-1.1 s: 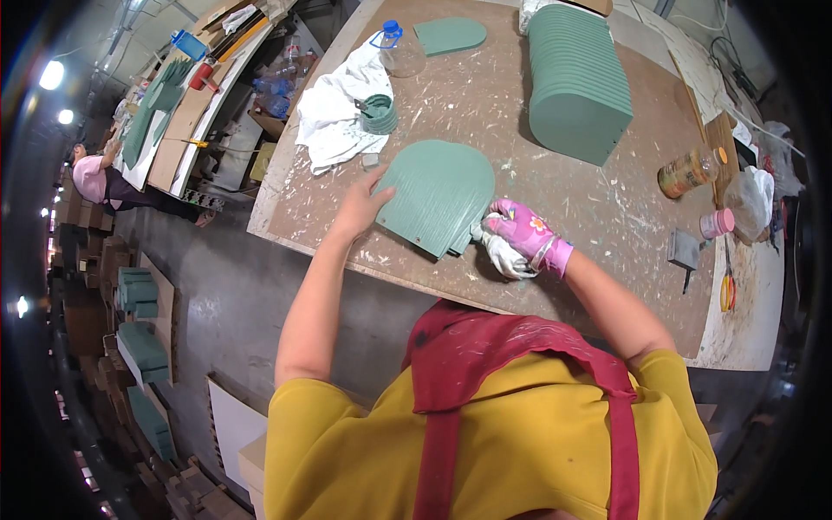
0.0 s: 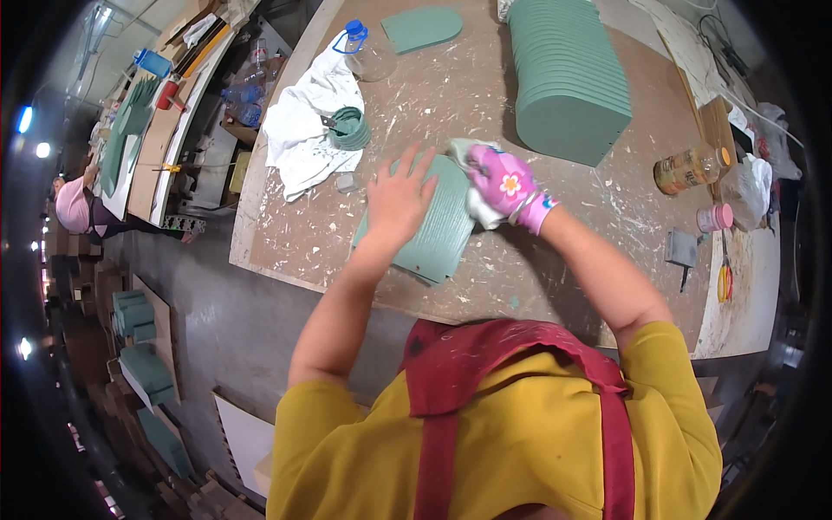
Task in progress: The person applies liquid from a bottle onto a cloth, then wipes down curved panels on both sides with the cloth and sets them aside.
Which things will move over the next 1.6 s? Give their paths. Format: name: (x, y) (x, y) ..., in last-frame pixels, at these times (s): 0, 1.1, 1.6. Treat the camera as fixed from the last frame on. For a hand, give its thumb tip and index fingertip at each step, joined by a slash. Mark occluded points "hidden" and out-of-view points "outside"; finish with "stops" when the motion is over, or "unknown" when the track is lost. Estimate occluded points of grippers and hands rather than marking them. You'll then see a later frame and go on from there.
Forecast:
stained white wiping rag: (478, 188) (582, 250) (590, 236)
green arched panel: (426, 224) (418, 208) (418, 208)
small gray sanding pad: (346, 181) hidden (446, 177)
left hand: (433, 183)/(427, 153) (371, 173)/(365, 160) (434, 180)/(436, 161)
right hand: (481, 174)/(480, 165) (577, 253)/(583, 226) (504, 214)/(499, 180)

